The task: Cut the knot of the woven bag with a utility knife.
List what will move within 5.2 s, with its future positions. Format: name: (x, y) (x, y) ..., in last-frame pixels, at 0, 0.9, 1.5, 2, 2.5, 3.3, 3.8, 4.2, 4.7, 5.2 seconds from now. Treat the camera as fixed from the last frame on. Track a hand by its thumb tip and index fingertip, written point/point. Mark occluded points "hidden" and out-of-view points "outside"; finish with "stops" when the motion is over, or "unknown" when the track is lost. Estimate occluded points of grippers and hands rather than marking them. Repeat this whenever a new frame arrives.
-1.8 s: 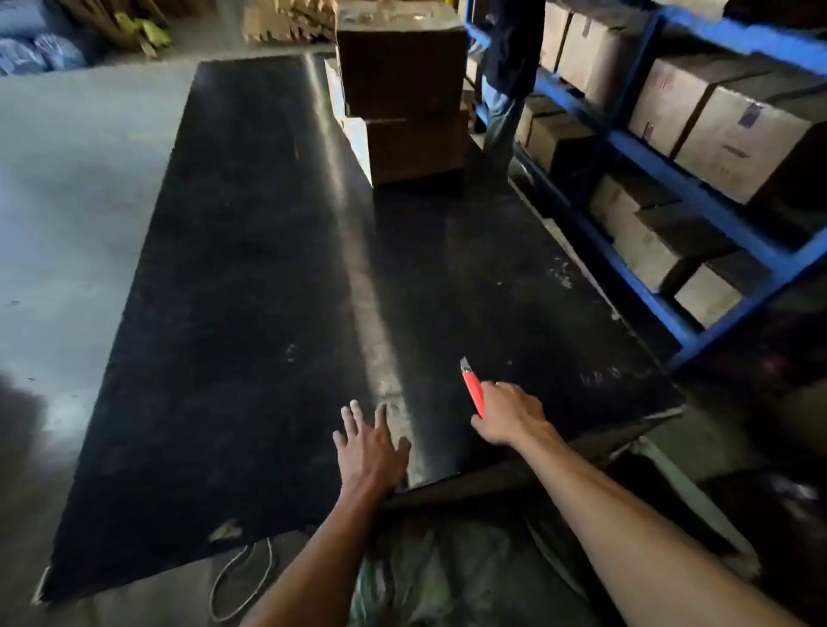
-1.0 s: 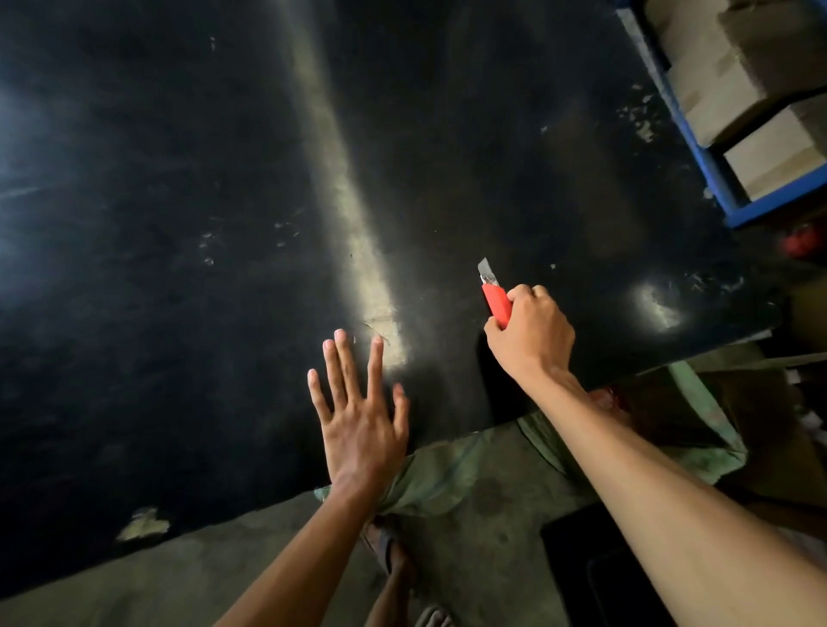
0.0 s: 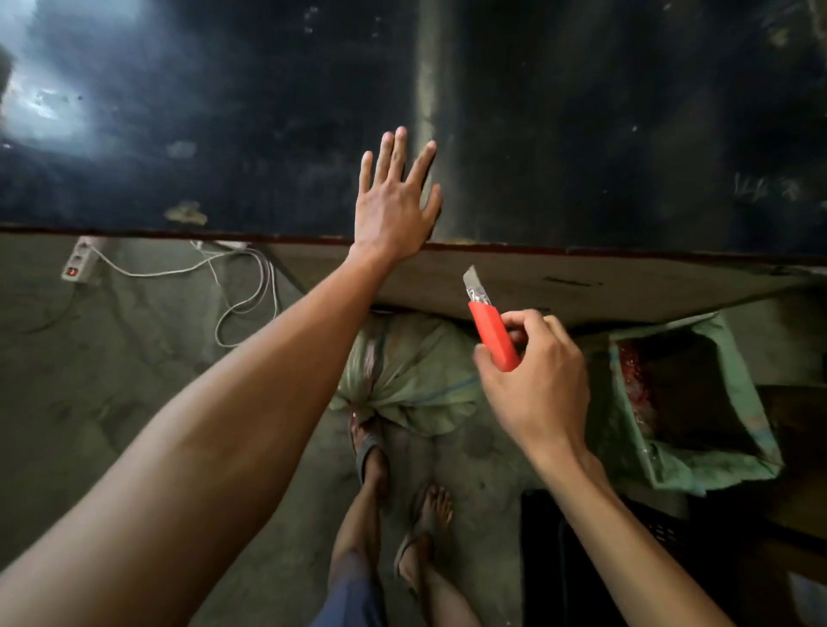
red utility knife: (491, 330) (411, 452) (403, 408) (401, 382) (422, 372) (381, 424) (400, 426) (427, 404) (406, 411) (422, 403)
green striped woven bag: (411, 372) (411, 372) (411, 372) (396, 415) (401, 430) (376, 410) (384, 415) (385, 414) (387, 412) (397, 419)
red plastic string tie: hidden (354, 427) (354, 427) (343, 423) (382, 385) (354, 373) (369, 371) (372, 372) (376, 373) (380, 375)
left hand: (436, 188)/(426, 145) (342, 486)/(349, 452) (356, 405)/(382, 402) (354, 390)/(372, 396) (375, 391)/(371, 368) (359, 363)/(378, 369) (376, 378)/(369, 376) unknown
right hand: (481, 342)/(498, 323) (409, 464)/(415, 449) (401, 417)/(405, 403) (402, 396)/(403, 376) (421, 386)/(428, 366) (374, 431)/(378, 423) (395, 432)/(402, 423) (422, 410)/(421, 397) (401, 420)/(405, 407) (419, 409)/(419, 399)

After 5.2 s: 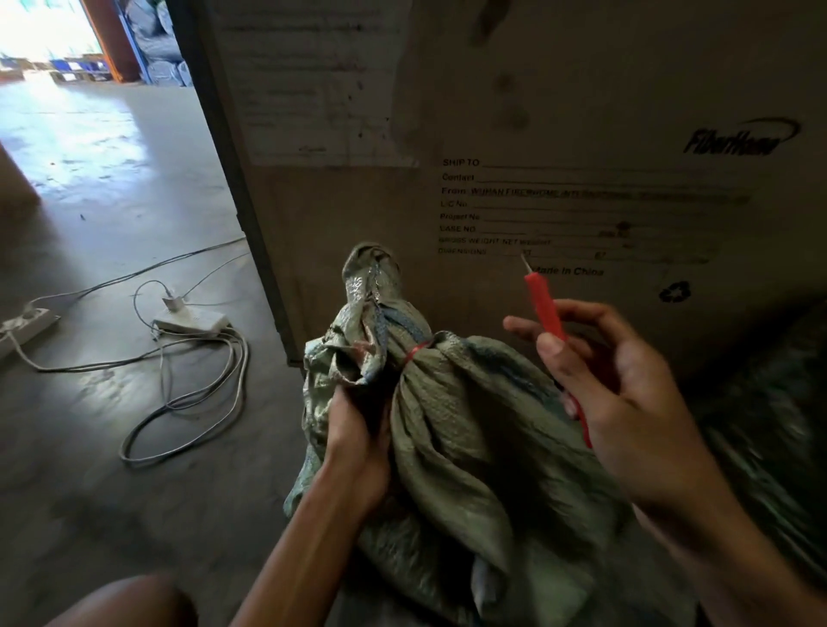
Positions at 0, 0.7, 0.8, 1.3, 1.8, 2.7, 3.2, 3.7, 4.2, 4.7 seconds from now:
red utility knife: (547, 314) (497, 333) (487, 343) (487, 388) (482, 406) (482, 406) (483, 408) (482, 405) (475, 403) (469, 398)
green striped woven bag: (465, 472) (447, 458) (440, 462) (410, 463) (419, 472) (417, 470) (417, 471) (418, 471) (417, 465) (418, 454)
red plastic string tie: (416, 350) (435, 331) (417, 343) (393, 368) (391, 367) (393, 365) (393, 361) (396, 361) (397, 361) (402, 349)
left hand: (360, 361)/(408, 352) (461, 403)/(444, 369) (418, 355)/(411, 350) (383, 336)/(387, 325) (374, 340)/(388, 340) (370, 327)/(369, 316) (361, 328)/(362, 312) (368, 325)/(363, 314) (365, 333)/(378, 331) (367, 343)/(381, 332)
right hand: (544, 333)/(535, 310) (497, 355)/(488, 340) (485, 359)/(478, 348) (478, 417)/(471, 369) (474, 436)/(463, 391) (475, 437)/(469, 382) (480, 436)/(473, 389) (480, 431)/(474, 386) (474, 427)/(469, 382) (465, 415)/(475, 369)

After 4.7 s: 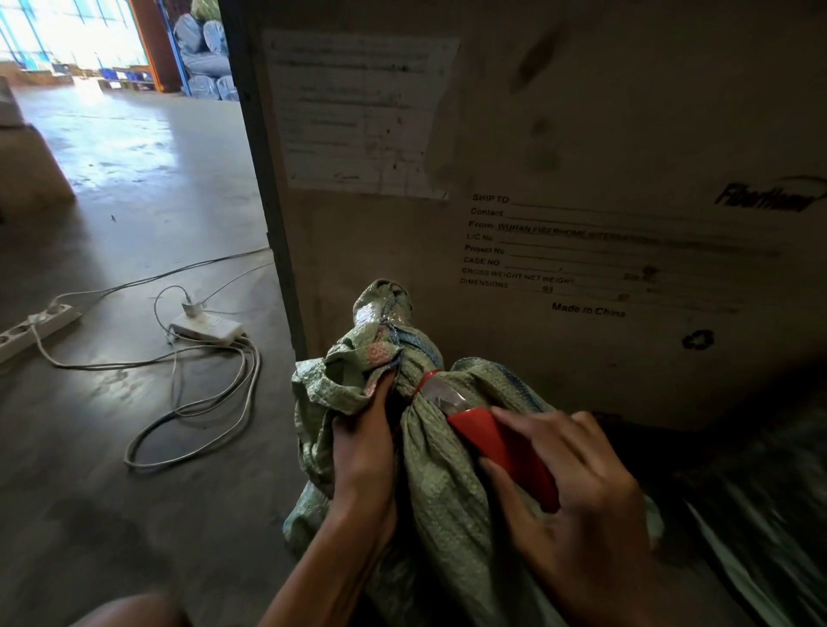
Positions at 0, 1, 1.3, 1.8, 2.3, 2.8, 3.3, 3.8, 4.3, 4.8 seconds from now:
red utility knife: (491, 440) (508, 399) (573, 355) (572, 344) (531, 366) (537, 366) (511, 369) (488, 382) (490, 400) (487, 399)
green striped woven bag: (433, 491) (443, 463) (468, 488) (487, 462) (464, 495) (459, 500) (431, 511) (411, 500) (432, 495) (438, 499)
left hand: (389, 372)/(402, 361) (405, 362)/(431, 368) (437, 395)/(470, 396) (362, 358)/(469, 374) (442, 391)/(383, 370) (436, 414)/(309, 355) (401, 360)/(433, 375) (358, 349)/(398, 382) (391, 362)/(431, 383) (397, 367)/(430, 378)
right hand: (487, 457)/(498, 409) (494, 401)/(522, 385) (550, 366)/(581, 346) (566, 368)/(560, 345) (525, 395)/(523, 364) (531, 404)/(517, 369) (511, 404)/(492, 371) (511, 403)/(475, 388) (507, 408)/(487, 377) (505, 413)/(488, 384)

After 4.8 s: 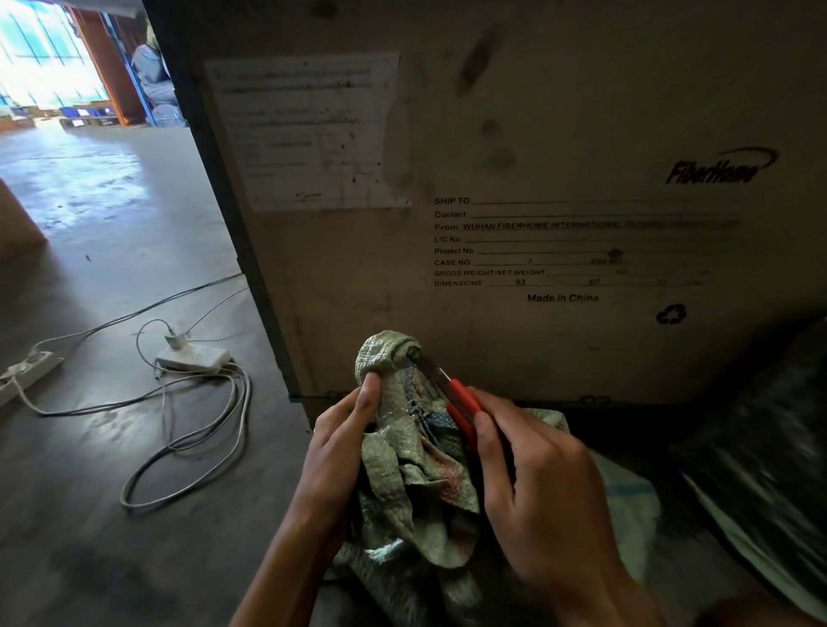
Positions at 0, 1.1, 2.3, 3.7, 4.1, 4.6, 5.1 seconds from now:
red utility knife: (461, 401) (432, 465) (519, 379) (546, 385) (498, 425) (463, 438) (458, 448)
green striped woven bag: (426, 504) (416, 511) (453, 503) (443, 508) (419, 492) stops
left hand: (373, 378)/(409, 386) (354, 376)/(381, 390) (400, 381)/(441, 433) (345, 379)/(380, 368) (361, 356)/(383, 391) (379, 359)/(388, 383) (364, 364)/(372, 387)
right hand: (478, 413)/(462, 385) (437, 473)/(415, 448) (491, 421)/(493, 389) (507, 394)/(524, 387) (483, 433)/(469, 404) (458, 460)/(441, 411) (453, 475)/(439, 421)

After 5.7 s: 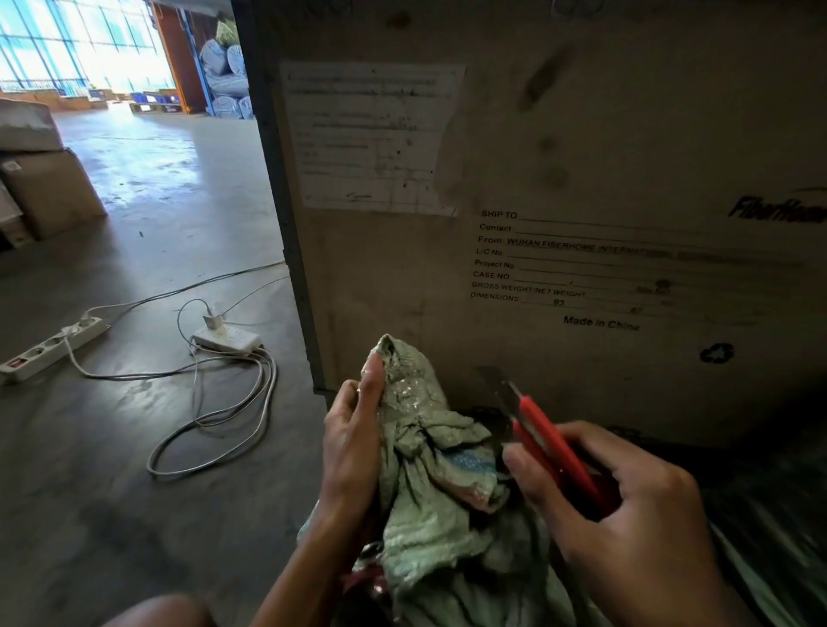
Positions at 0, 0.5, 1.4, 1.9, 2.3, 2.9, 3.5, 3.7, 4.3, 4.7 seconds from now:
red utility knife: (548, 442) (549, 434) (506, 450) (508, 450) (494, 453) (539, 493) (570, 441) (561, 442) (608, 435) (657, 441)
green striped woven bag: (446, 504) (478, 538) (445, 515) (449, 514) (449, 519) (445, 515) (487, 551) (485, 558) (486, 533) (494, 542)
left hand: (381, 351)/(400, 376) (444, 387)/(480, 425) (397, 362)/(405, 376) (412, 360)/(421, 379) (408, 373)/(411, 397) (370, 357)/(387, 391) (437, 391)/(490, 418) (446, 410)/(484, 476) (394, 372)/(438, 390) (437, 384)/(476, 406)
right hand: (503, 463)/(514, 456) (493, 490)/(502, 441) (495, 455)/(483, 417) (496, 455)/(486, 419) (488, 467)/(478, 419) (505, 506)/(487, 450) (510, 490)/(515, 439) (514, 491)/(511, 438) (543, 450)/(546, 431) (577, 437)/(588, 412)

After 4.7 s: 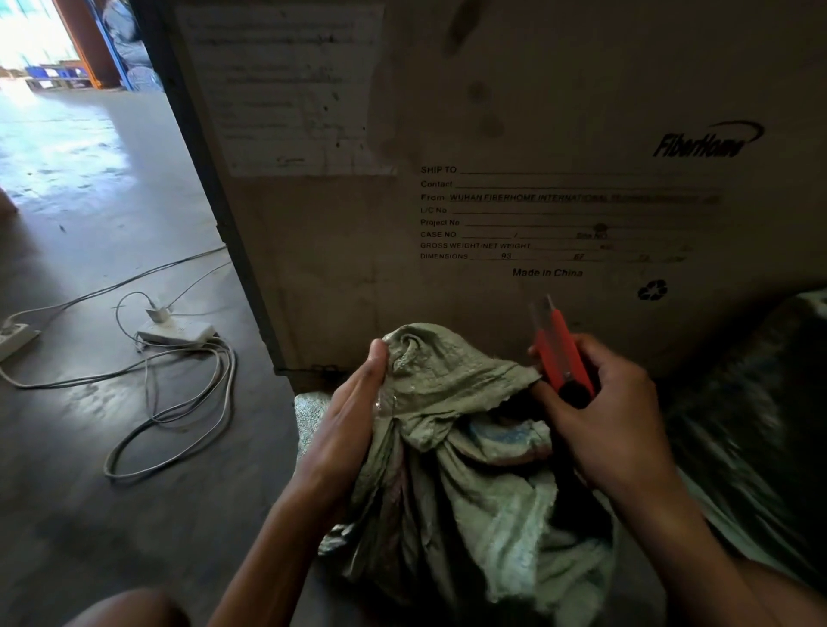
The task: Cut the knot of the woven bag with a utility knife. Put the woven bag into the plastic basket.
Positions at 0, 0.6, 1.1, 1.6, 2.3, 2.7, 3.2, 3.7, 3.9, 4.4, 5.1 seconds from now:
red utility knife: (560, 352) (593, 353) (570, 446) outside outside outside outside outside outside outside hidden
green striped woven bag: (452, 485) (466, 518) (439, 512) (434, 522) (430, 521) (422, 483) (435, 460) (446, 438) (441, 439) (448, 296) hidden
left hand: (385, 343)/(427, 362) (454, 509)/(447, 470) (453, 413)/(397, 403) (465, 402)/(437, 446) (468, 398)/(472, 441) (392, 366)/(431, 387) (201, 352)/(238, 347) (336, 412)/(303, 373) (351, 408)/(310, 407) (373, 292)/(350, 267) unknown
right hand: (523, 378)/(531, 353) (571, 358)/(580, 332) (587, 378)/(586, 403) (675, 618)/(694, 619) (660, 588)/(660, 579) (464, 468)/(475, 484) (629, 380)/(617, 378) (602, 333)/(601, 315) (563, 359)/(568, 352) (587, 263)/(572, 251) unknown

